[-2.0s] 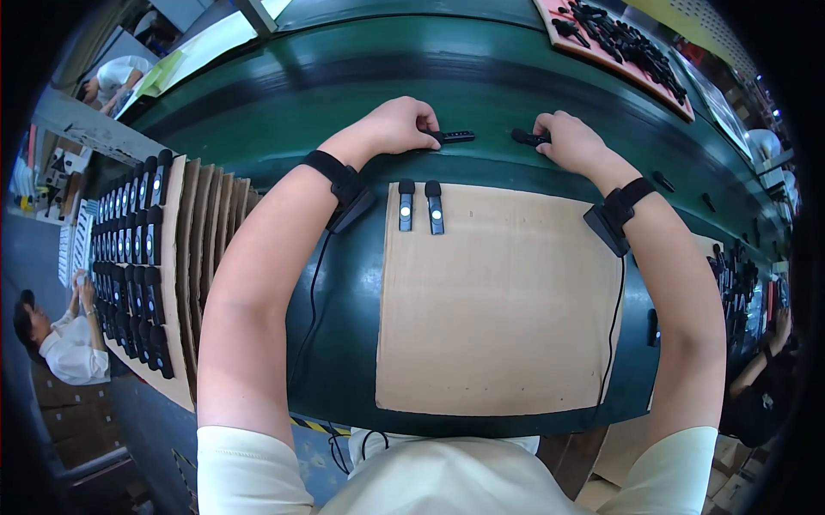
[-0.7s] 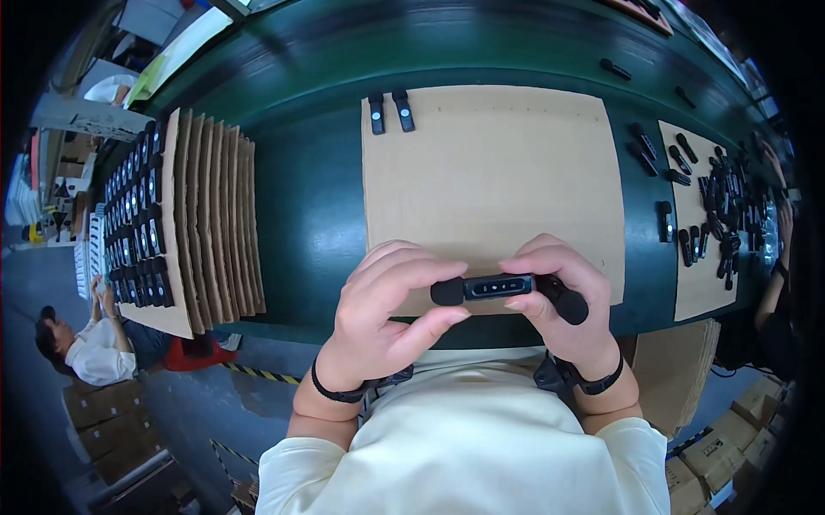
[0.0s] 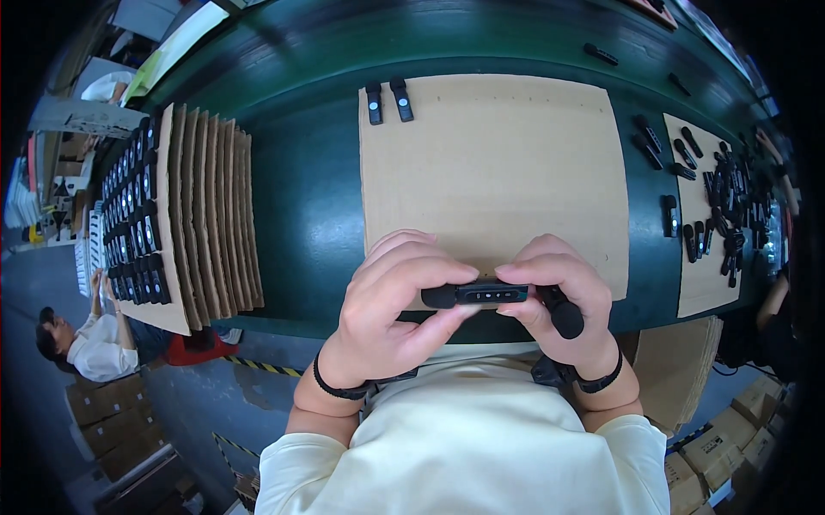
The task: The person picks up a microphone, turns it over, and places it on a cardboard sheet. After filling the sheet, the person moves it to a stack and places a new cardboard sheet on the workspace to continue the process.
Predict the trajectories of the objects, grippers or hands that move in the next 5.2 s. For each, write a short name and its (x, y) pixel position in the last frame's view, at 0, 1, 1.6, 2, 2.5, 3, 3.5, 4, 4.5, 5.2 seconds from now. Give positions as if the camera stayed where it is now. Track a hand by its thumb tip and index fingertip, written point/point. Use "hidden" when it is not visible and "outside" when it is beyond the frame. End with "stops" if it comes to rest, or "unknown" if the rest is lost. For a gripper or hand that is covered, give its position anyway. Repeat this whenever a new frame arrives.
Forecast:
small black microphone: (474, 295) (426, 194) (425, 100) (426, 98) (432, 93) stops
small black microphone: (559, 310) (541, 266) (541, 263) (542, 262) (507, 255) (485, 280) (484, 284) (487, 282) (478, 284) (476, 98)
left hand: (467, 307)/(466, 275) (418, 205)/(404, 164) (423, 82)/(417, 71) (426, 84)/(420, 79) (478, 275)/(479, 236) (464, 295)/(456, 263) (464, 296)/(466, 267) (469, 294)/(472, 267) (477, 289)/(471, 259) (355, 144)/(349, 124)
right hand: (496, 313)/(501, 274) (516, 271)/(517, 246) (534, 278)/(530, 248) (537, 277)/(533, 245) (516, 264)/(504, 231) (490, 296)/(485, 257) (497, 296)/(494, 261) (502, 292)/(501, 256) (505, 276)/(492, 230) (485, 84)/(482, 76)

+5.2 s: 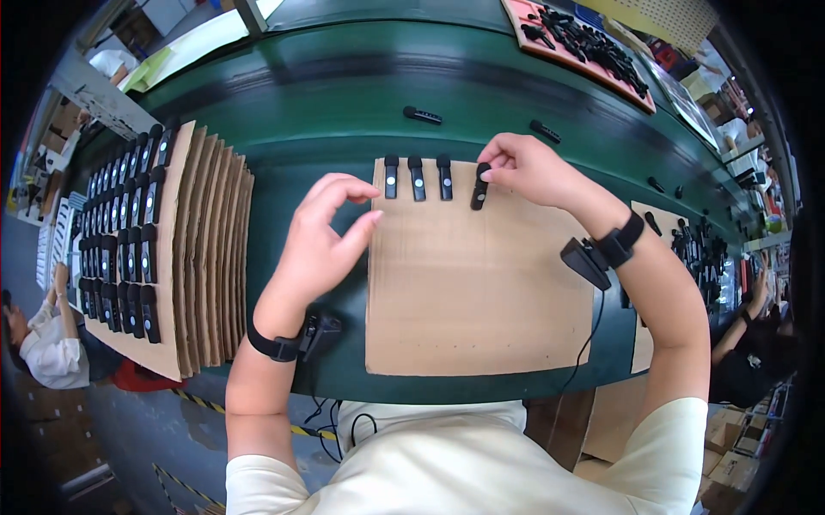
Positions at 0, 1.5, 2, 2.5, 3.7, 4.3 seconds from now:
small black microphone: (423, 116) (361, 132) (438, 333) (476, 379) (503, 400) (516, 350)
small black microphone: (545, 131) (540, 139) (544, 332) (542, 367) (531, 379) (542, 355)
left hand: (374, 217)/(372, 197) (366, 142)/(358, 129) (433, 341)/(427, 312) (464, 381)/(475, 359) (473, 392)/(491, 382) (489, 347)/(512, 327)
right hand: (488, 174)/(485, 164) (540, 150)/(533, 137) (528, 346)/(536, 318) (525, 377)/(533, 356) (530, 380)/(533, 371) (534, 354)/(542, 336)

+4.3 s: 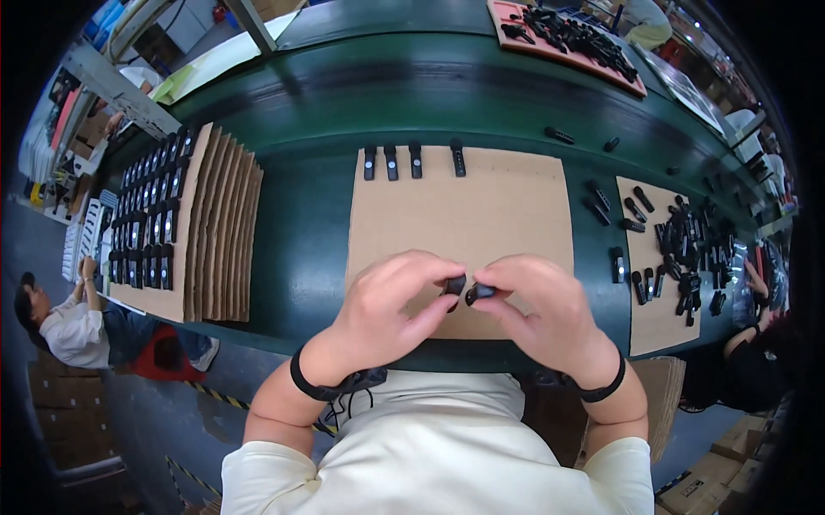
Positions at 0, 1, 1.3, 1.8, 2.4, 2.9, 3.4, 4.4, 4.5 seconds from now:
small black microphone: (454, 286) (439, 160) (441, 160) stops
small black microphone: (482, 292) (484, 168) (484, 161) stops
small black microphone: (559, 135) (559, 135) (559, 135) (511, 128) (506, 217) (456, 285) stops
left hand: (442, 295)/(456, 269) (440, 201)/(446, 193) (436, 182)/(443, 175) (436, 256)/(441, 234) (404, 287)/(400, 258) (439, 300)/(440, 262) (445, 298)/(445, 271) stops
right hand: (487, 302)/(484, 275) (497, 194)/(491, 180) (497, 186)/(491, 171) (519, 137)/(518, 121) (516, 222)/(509, 198) (463, 295)/(468, 266) (460, 296)/(469, 269) (450, 297)/(456, 269) (450, 298)/(456, 269)

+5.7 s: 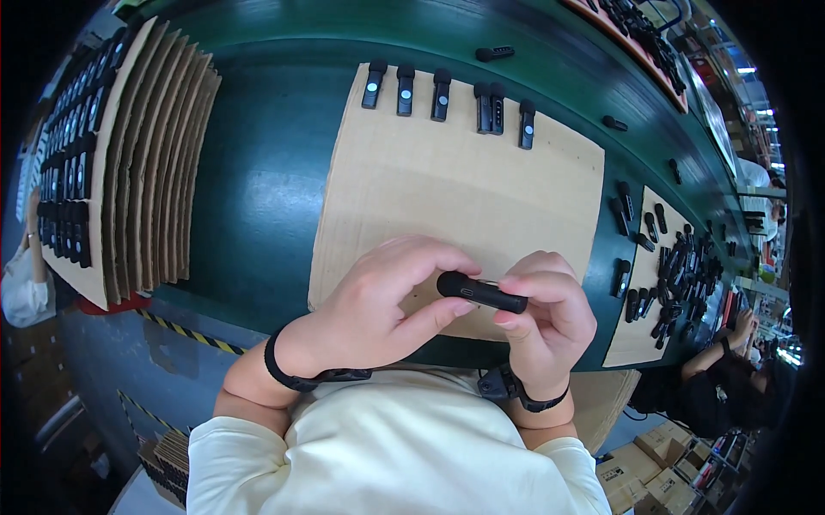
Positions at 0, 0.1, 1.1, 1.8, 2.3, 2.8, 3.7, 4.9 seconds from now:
small black microphone: (482, 292) (478, 291) (464, 297) (467, 298) (473, 308) (464, 308) (550, 134) (551, 134)
small black microphone: (495, 53) (495, 53) (495, 53) (495, 53) (495, 53) (495, 53) (495, 53) outside
small black microphone: (615, 124) (615, 124) (615, 124) (615, 124) (615, 124) (615, 124) (615, 124) (458, 50)
small black microphone: (675, 171) (675, 171) (675, 171) (675, 171) (675, 171) (675, 171) (675, 171) (448, 27)
left hand: (457, 310)/(469, 276) (455, 310)/(464, 275) (442, 304)/(462, 278) (449, 304)/(460, 274) (454, 312)/(467, 285) (441, 316)/(462, 284) (301, 72)/(302, 62) outside
right hand: (479, 317)/(500, 281) (487, 317)/(503, 279) (473, 307)/(487, 275) (469, 311)/(488, 281) (471, 327)/(493, 298) (486, 319)/(490, 286) (556, 137)/(573, 137) (484, 65)/(476, 54)

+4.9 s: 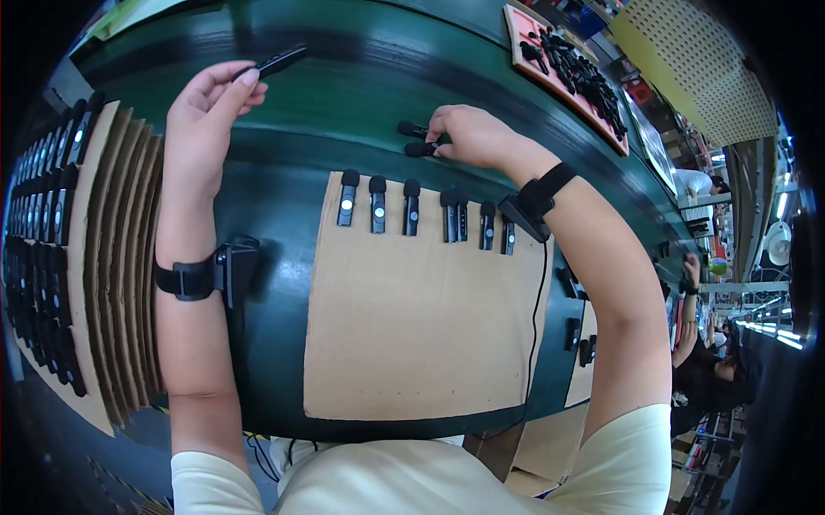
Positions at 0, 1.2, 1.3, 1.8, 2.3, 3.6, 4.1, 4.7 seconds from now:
small black microphone: (271, 64) (529, 356) (523, 358) (508, 360) (498, 373) (527, 295) (531, 240) (531, 239)
small black microphone: (425, 149) (560, 324) stops
small black microphone: (420, 131) (572, 317) (573, 318) (578, 324) stops
small black microphone: (640, 261) (640, 261) (640, 261) (640, 261) (640, 261) (640, 261) (640, 261) (562, 195)
left hand: (251, 77)/(254, 71) (452, 341)/(470, 302) (450, 348)/(469, 308) (455, 361)/(475, 319) (456, 364)/(481, 333) (436, 370)/(458, 339) (412, 357)/(416, 323) (411, 359)/(419, 323)
right hand: (443, 153)/(435, 140) (564, 334)/(575, 313) (555, 339)/(570, 311) (493, 365)/(510, 327) (487, 368)/(509, 336) (526, 281)/(529, 259) (531, 223)/(530, 218) (566, 197)/(568, 187)

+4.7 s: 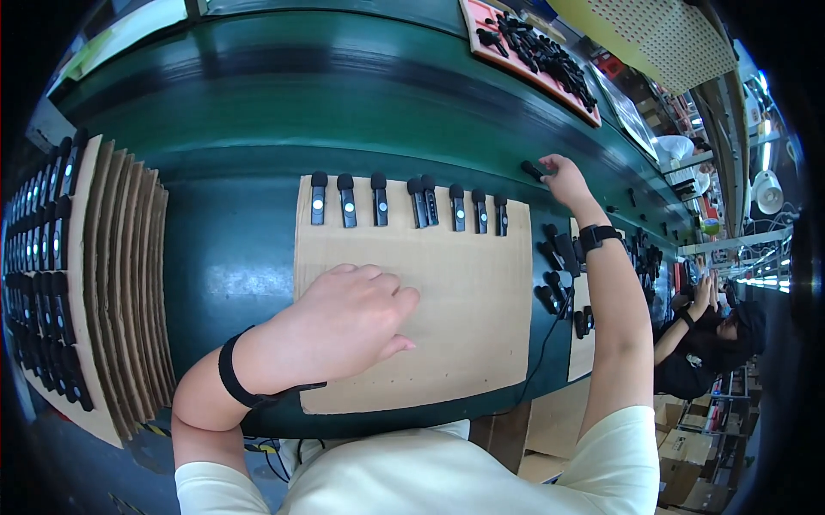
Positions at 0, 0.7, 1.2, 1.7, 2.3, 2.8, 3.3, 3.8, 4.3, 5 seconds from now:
small black microphone: (534, 171) (470, 317) (456, 351) (456, 348) (462, 335) (535, 226) (516, 227) (518, 216) stops
small black microphone: (611, 209) (611, 209) (611, 209) (611, 209) (611, 209) (611, 209) (611, 209) (611, 209) (558, 181) (520, 343)
left hand: (395, 346)/(398, 309) (440, 328)/(456, 284) (436, 338)/(456, 313) (429, 330)/(449, 308) (426, 341)/(433, 311) unknown
right hand: (539, 173)/(539, 163) (491, 314)/(491, 284) (462, 344)/(479, 310) (461, 340)/(477, 311) (458, 334)/(464, 308) (537, 243)/(538, 226) (521, 252)/(521, 235) (533, 235)/(535, 217) (558, 187)/(559, 175) (493, 348)/(504, 316)

